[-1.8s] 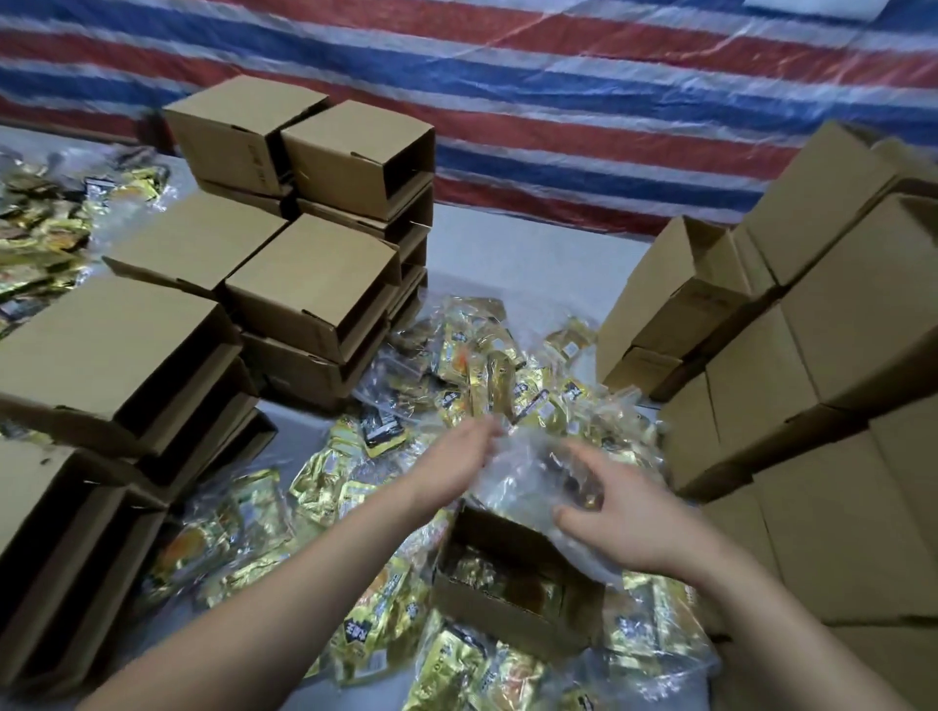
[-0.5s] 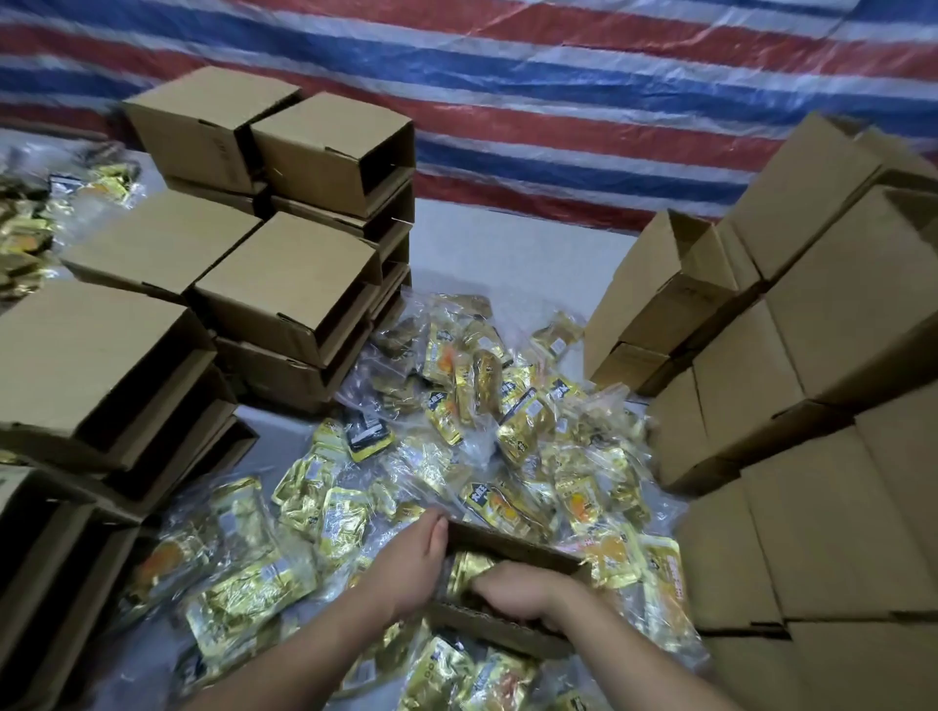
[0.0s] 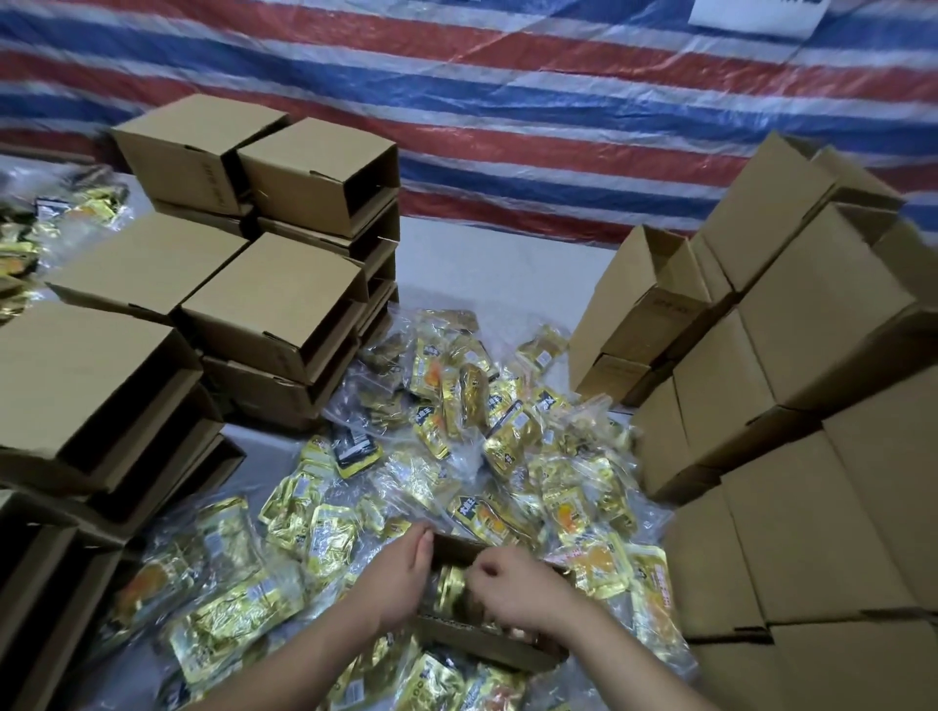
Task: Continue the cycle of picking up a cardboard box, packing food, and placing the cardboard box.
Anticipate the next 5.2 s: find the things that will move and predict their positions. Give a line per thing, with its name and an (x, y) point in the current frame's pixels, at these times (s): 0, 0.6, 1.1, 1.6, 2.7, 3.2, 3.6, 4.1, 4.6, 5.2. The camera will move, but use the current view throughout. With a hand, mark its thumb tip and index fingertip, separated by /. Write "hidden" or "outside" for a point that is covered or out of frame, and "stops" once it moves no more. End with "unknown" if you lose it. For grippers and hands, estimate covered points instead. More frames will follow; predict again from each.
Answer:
open brown cardboard box: (491, 604) (493, 593) (600, 339) (760, 163) (752, 179) (768, 170) (760, 178) (750, 187) (749, 181) (760, 153)
brown cardboard box with stamped text: (640, 303) (640, 303) (640, 303) (640, 303) (640, 303) (640, 303) (640, 303) (660, 310) (650, 303) (647, 305)
clear bag of gold snack packets: (451, 592) (487, 594) (588, 356) (729, 190) hidden hidden hidden (730, 190) (725, 187) (737, 160)
left hand: (434, 532)/(447, 541) (435, 522)/(448, 528) (602, 343)/(539, 334) (702, 165)/(695, 187) (722, 186)/(706, 205) (734, 178)/(745, 189) unknown
right hand: (466, 570)/(473, 595) (534, 559)/(513, 558) (643, 367)/(648, 339) (772, 184)/(783, 161) (774, 178)/(778, 174) (786, 170)/(783, 167) unknown

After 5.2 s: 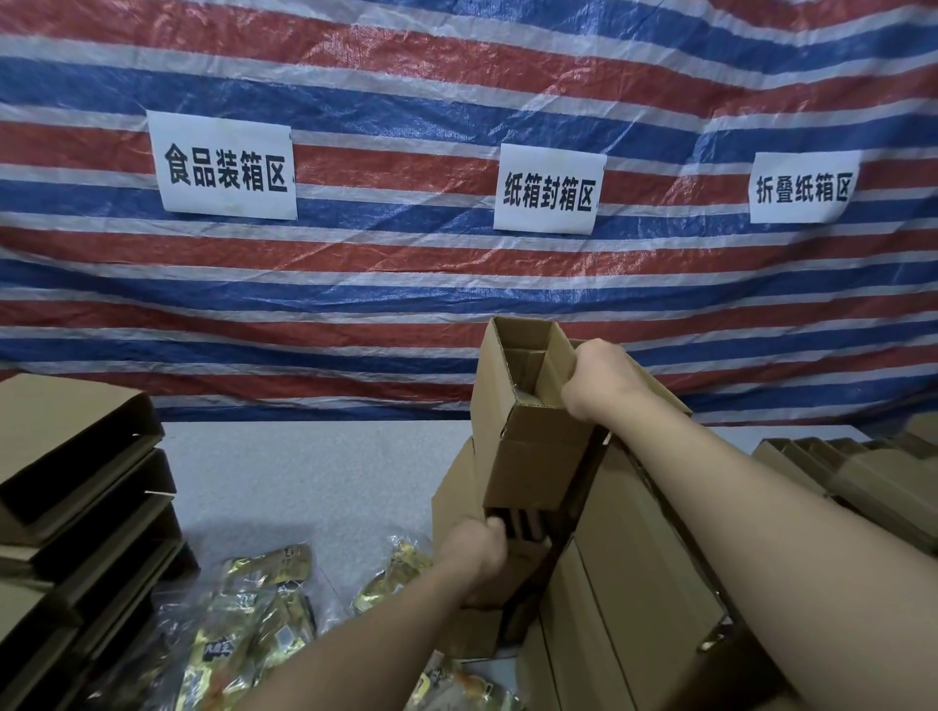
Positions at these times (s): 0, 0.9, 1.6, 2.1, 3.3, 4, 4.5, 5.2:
open brown cardboard box: (528, 413) (527, 413) (525, 432) (519, 451) (510, 456) (517, 460) (527, 445) (527, 445)
brown cardboard box with stamped text: (488, 550) (498, 560) (498, 562) (498, 573) (492, 574) (499, 572) (486, 555) (486, 555)
clear bag of gold snack packets: (526, 396) (524, 400) (523, 421) (516, 434) (518, 440) hidden hidden hidden
left hand: (483, 517)/(479, 544) (475, 517)/(467, 526) (473, 531)/(471, 548) (480, 536)/(477, 533) (484, 537)/(474, 542) (482, 538)/(469, 516) (317, 603)/(326, 596) outside
right hand: (576, 391)/(569, 381) (572, 390)/(566, 381) (573, 411)/(564, 403) (565, 427)/(558, 415) (557, 434)/(553, 422) (540, 417)/(548, 417) (474, 455)/(479, 492) outside

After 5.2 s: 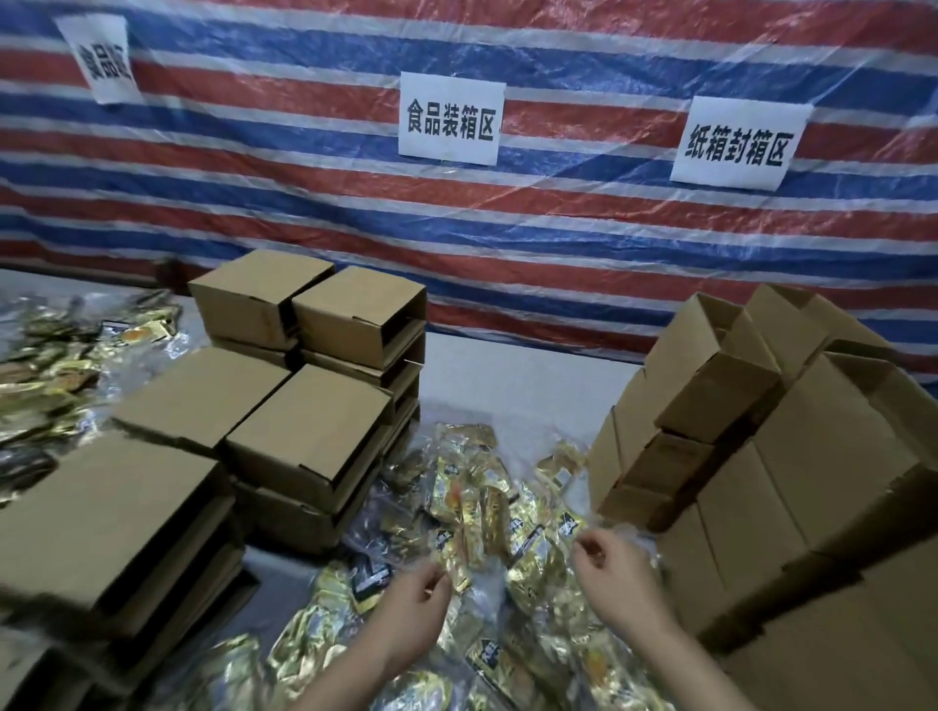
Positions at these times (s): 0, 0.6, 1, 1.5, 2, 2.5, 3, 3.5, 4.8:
open brown cardboard box: (361, 314) (361, 314) (340, 326) (443, 331) (532, 705) outside outside stops
left hand: (450, 573)/(453, 593) (342, 408)/(320, 383) (369, 348)/(350, 313) (394, 286)/(414, 280) (490, 627)/(491, 643) (463, 709)/outside outside outside outside/(645, 642)
right hand: (572, 548)/(566, 559) (396, 524)/(402, 492) (429, 409)/(450, 360) (483, 299)/(504, 247) (569, 649)/(579, 653) outside outside outside (681, 671)/(606, 677)

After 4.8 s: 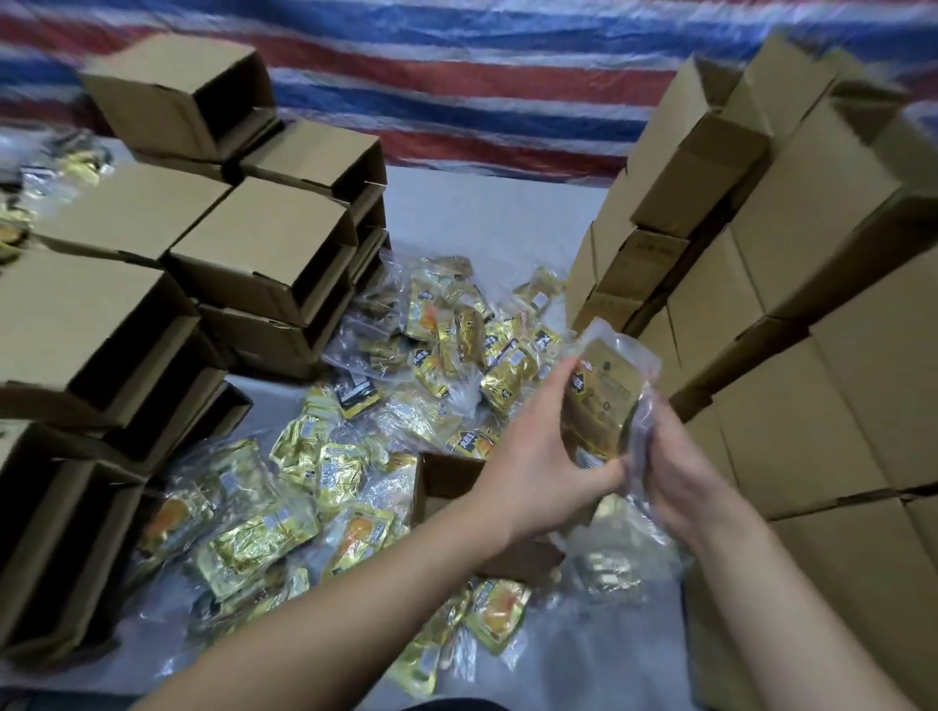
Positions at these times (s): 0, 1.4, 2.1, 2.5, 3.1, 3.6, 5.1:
clear bag of gold snack packets: (605, 403) (442, 511) (452, 527) (448, 530) (477, 521) stops
clear bag of gold snack packets: (429, 645) (429, 645) (429, 645) (429, 645) (429, 645) (440, 602) (507, 406)
left hand: (642, 463)/(601, 359) (429, 465)/(440, 459) (432, 467)/(440, 466) (427, 467)/(432, 453) (438, 567)/(410, 573) (446, 631)/(418, 560) (496, 345)/(531, 348)
right hand: (630, 371)/(562, 387) (420, 536)/(441, 505) (444, 500)/(454, 541) (436, 507)/(439, 547) (486, 449)/(488, 421) (493, 464)/(501, 428) (464, 402)/(482, 356)

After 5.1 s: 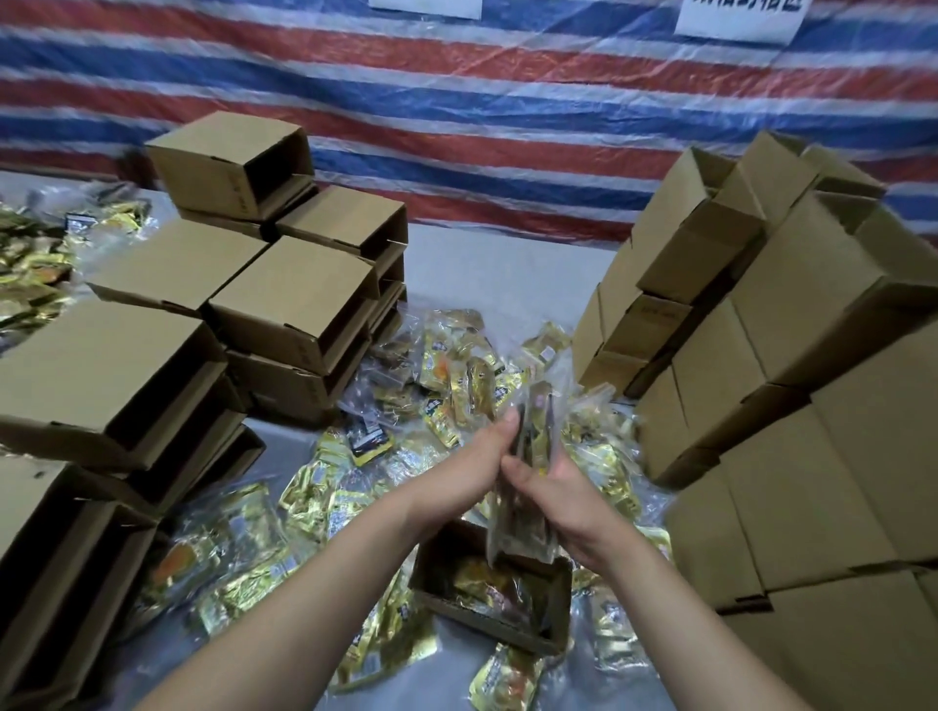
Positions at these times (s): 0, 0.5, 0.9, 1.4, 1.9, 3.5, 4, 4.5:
open brown cardboard box: (491, 586) (474, 595) (474, 594) (492, 589) (492, 594) (592, 465) (651, 429) (649, 426)
clear bag of gold snack packets: (528, 472) (458, 572) (447, 576) (449, 576) (449, 588) (597, 463) (645, 427) (648, 419)
heap of bagged gold snack packets: (506, 418) (506, 418) (506, 418) (506, 418) (506, 418) (506, 418) (561, 401) (554, 404)
left hand: (517, 413)/(547, 415) (432, 535)/(445, 515) (423, 519)/(441, 515) (439, 507)/(458, 511) (433, 515)/(451, 518) (514, 430)/(516, 429) (602, 450)/(600, 407) (582, 471)/(585, 428)
right hand: (487, 466)/(501, 421) (468, 601)/(436, 563) (440, 610)/(447, 560) (458, 579)/(462, 608) (448, 563)/(448, 597) (652, 462)/(642, 461) (705, 421)/(711, 419) (698, 413)/(698, 410)

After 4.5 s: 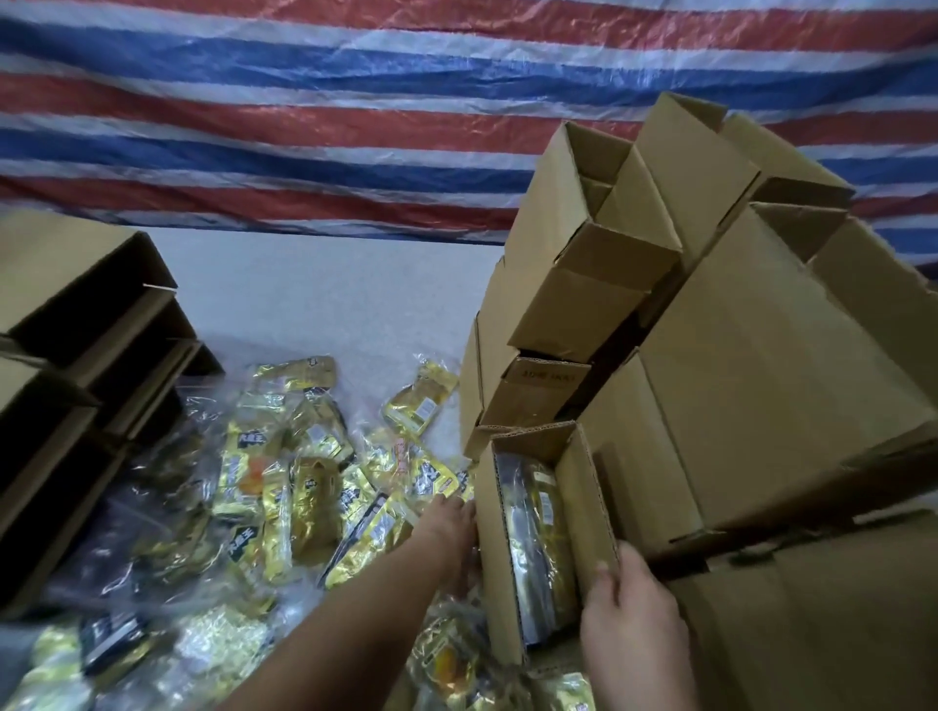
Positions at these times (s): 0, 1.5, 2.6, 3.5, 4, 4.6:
open brown cardboard box: (542, 540) (525, 528) (513, 526) stops
clear bag of gold snack packets: (536, 542) (520, 527) (517, 520) (517, 520) (517, 520) hidden
heap of bagged gold snack packets: (396, 542) (374, 596) (324, 701) outside outside outside
left hand: (468, 586)/(472, 510) (444, 681)/(478, 583) outside/(425, 633) outside outside outside
right hand: (601, 558)/(602, 535) (573, 555)/(578, 529) (529, 682)/(531, 645) outside outside outside

